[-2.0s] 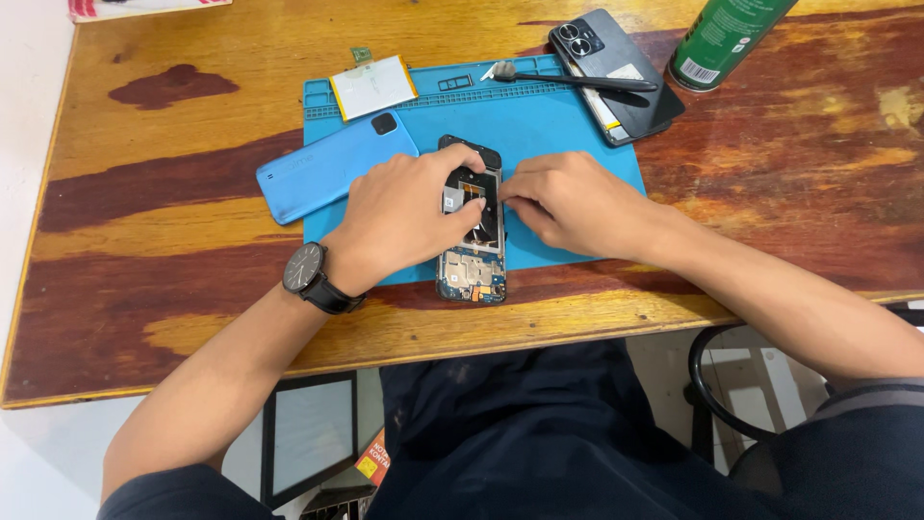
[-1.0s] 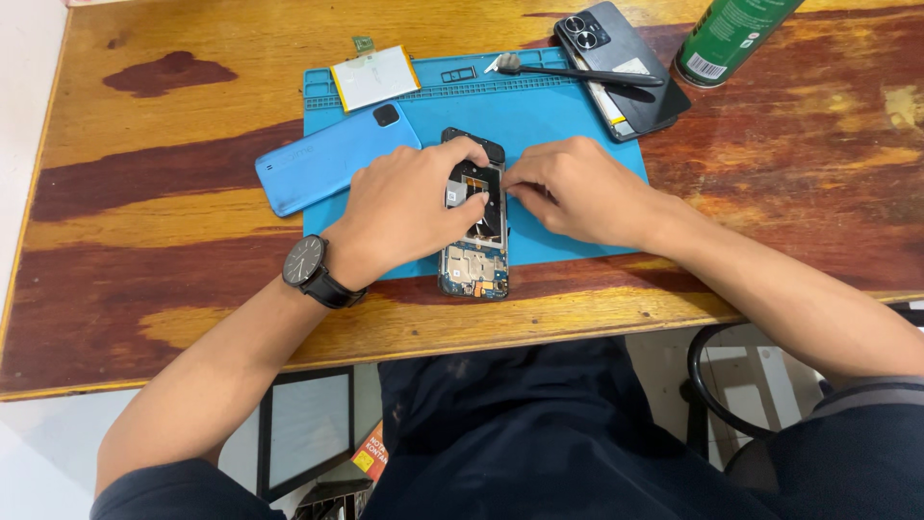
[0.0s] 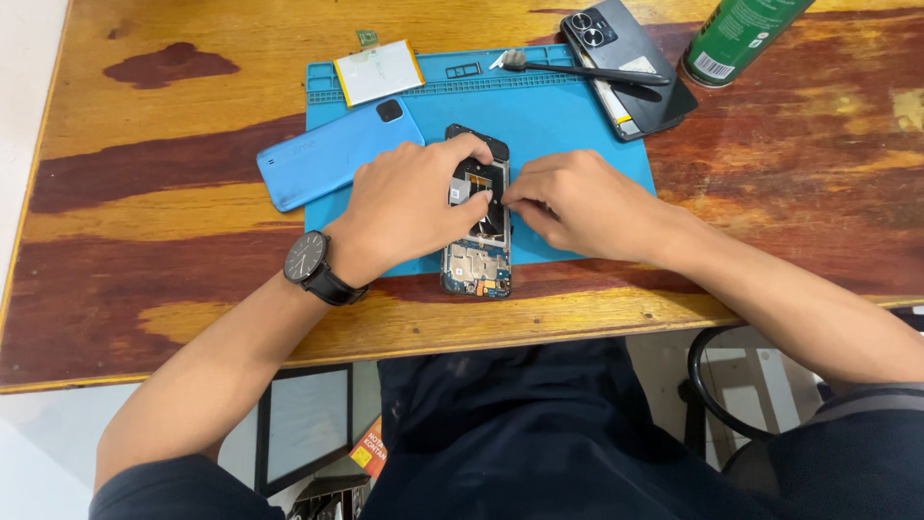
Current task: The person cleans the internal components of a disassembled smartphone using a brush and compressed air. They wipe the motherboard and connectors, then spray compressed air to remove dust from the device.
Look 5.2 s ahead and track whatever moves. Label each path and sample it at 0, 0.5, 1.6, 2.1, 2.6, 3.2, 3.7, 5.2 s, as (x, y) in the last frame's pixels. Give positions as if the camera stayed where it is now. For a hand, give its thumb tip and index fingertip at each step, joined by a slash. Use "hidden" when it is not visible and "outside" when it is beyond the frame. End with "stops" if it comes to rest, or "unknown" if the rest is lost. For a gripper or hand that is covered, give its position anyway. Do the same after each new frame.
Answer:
right hand: (520, 210)/(510, 202) (521, 209)/(512, 202) (530, 182)/(512, 175) (522, 187)/(508, 180) (527, 196)/(503, 192) (524, 195)/(504, 191) (522, 194)/(501, 191) (512, 187)/(506, 175)

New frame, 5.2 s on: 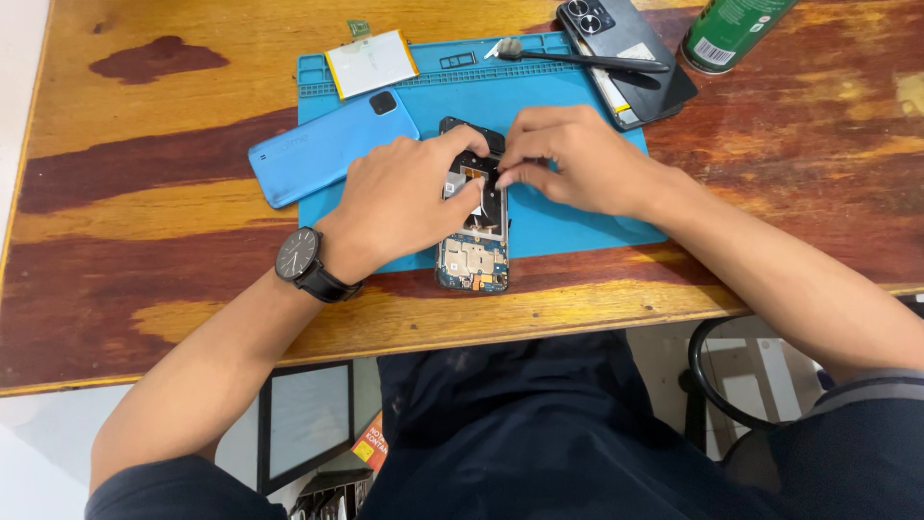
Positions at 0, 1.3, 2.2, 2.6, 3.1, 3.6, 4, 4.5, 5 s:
left hand: (474, 190)/(477, 155) (471, 188)/(475, 154) (491, 199)/(490, 148) (495, 209)/(490, 150) stops
right hand: (508, 183)/(502, 171) (501, 190)/(501, 185) (500, 183)/(485, 169) (520, 169)/(518, 160) (505, 181)/(493, 176) (512, 185)/(485, 174) (513, 184)/(485, 169) stops

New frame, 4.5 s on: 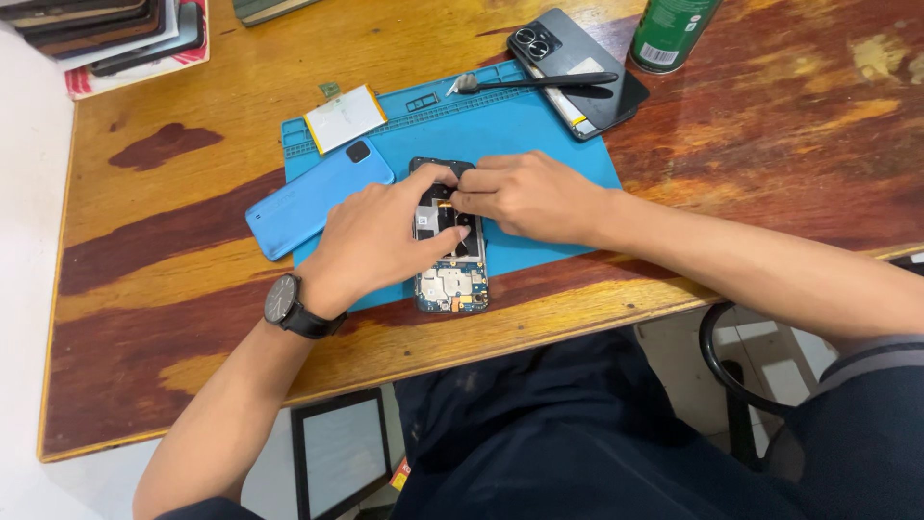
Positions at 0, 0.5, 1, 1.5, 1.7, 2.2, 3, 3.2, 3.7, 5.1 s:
left hand: (461, 235)/(449, 184) (464, 235)/(450, 179) (464, 237)/(451, 183) (464, 236)/(454, 182) (464, 237)/(453, 181) (464, 237)/(452, 178) (457, 243)/(452, 184) (459, 244)/(447, 182) (462, 246)/(449, 180) (466, 266)/(447, 188)
right hand: (490, 211)/(454, 201) (492, 208)/(454, 197) (491, 205)/(456, 197) (492, 206)/(459, 200) (492, 204)/(458, 199) (489, 203)/(456, 198) (491, 210)/(461, 207) (488, 210)/(460, 206) (486, 206)/(461, 203) (491, 225)/(465, 223)

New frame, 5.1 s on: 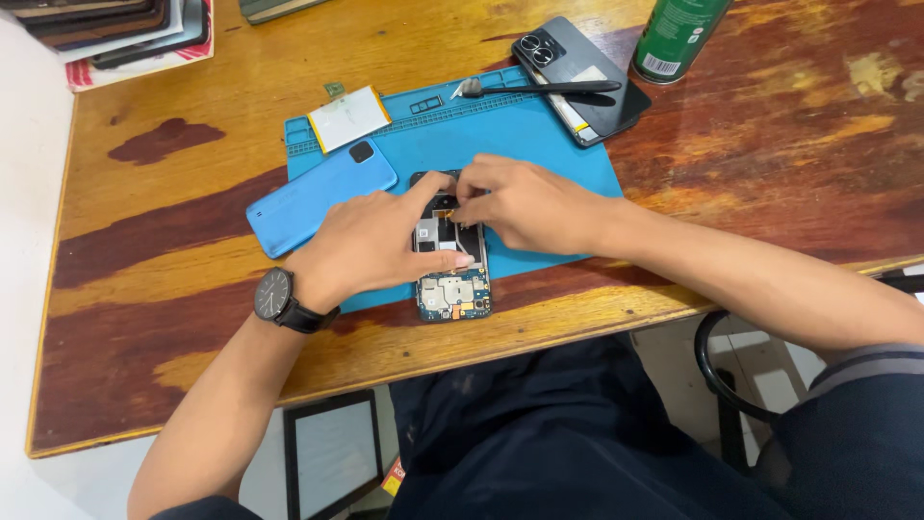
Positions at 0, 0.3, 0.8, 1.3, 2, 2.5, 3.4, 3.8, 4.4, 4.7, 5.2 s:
right hand: (489, 224)/(463, 222) (486, 225)/(468, 221) (491, 231)/(464, 232) (497, 234)/(465, 233) (477, 241)/(461, 232) (486, 243)/(461, 235) (475, 219)/(462, 214) (483, 228)/(458, 226) (489, 232)/(459, 231) (490, 235)/(458, 233) (496, 242)/(466, 242)

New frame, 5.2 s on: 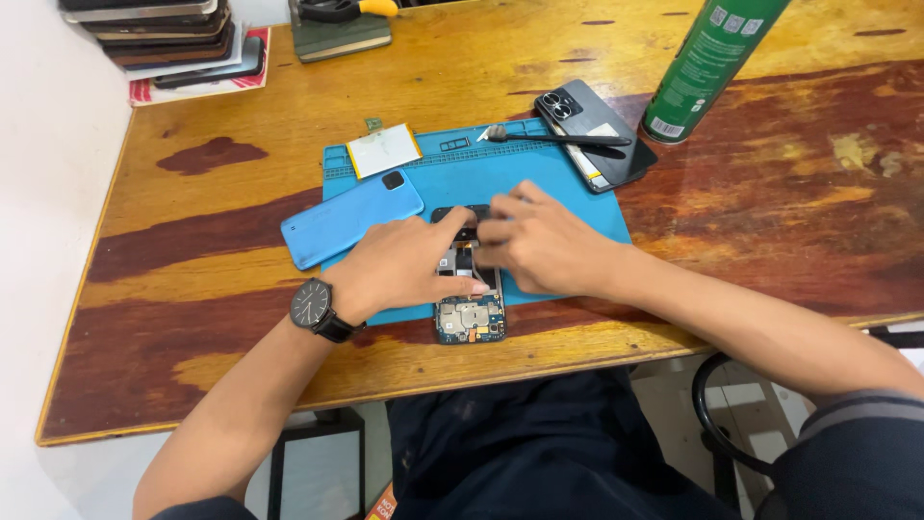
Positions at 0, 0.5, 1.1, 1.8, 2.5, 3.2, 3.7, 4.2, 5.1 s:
right hand: (513, 268)/(485, 266) (516, 265)/(488, 260) (519, 261)/(496, 255) (510, 255)/(487, 251) (519, 255)/(485, 253) (496, 258)/(487, 257) stops

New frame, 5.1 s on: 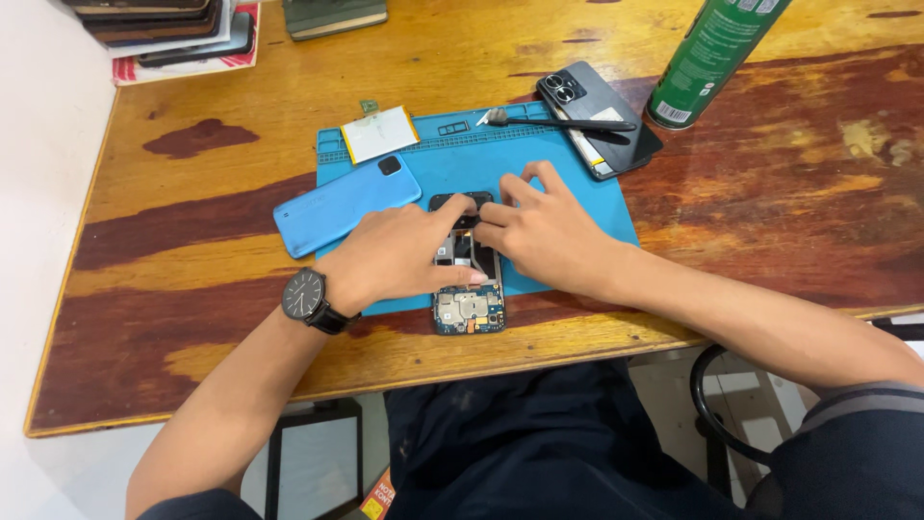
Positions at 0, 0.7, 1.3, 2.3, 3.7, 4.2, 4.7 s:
left hand: (485, 283)/(464, 216) (483, 284)/(465, 215) (482, 284)/(464, 216) (484, 285)/(459, 218) (481, 283)/(458, 219) (483, 284)/(476, 256) (482, 285)/(481, 241)
right hand: (500, 245)/(486, 240) (501, 247)/(488, 241) (503, 247)/(485, 239) (492, 250)/(481, 243) (498, 241)/(480, 233) (529, 187)/(514, 177) (532, 198)/(501, 186)

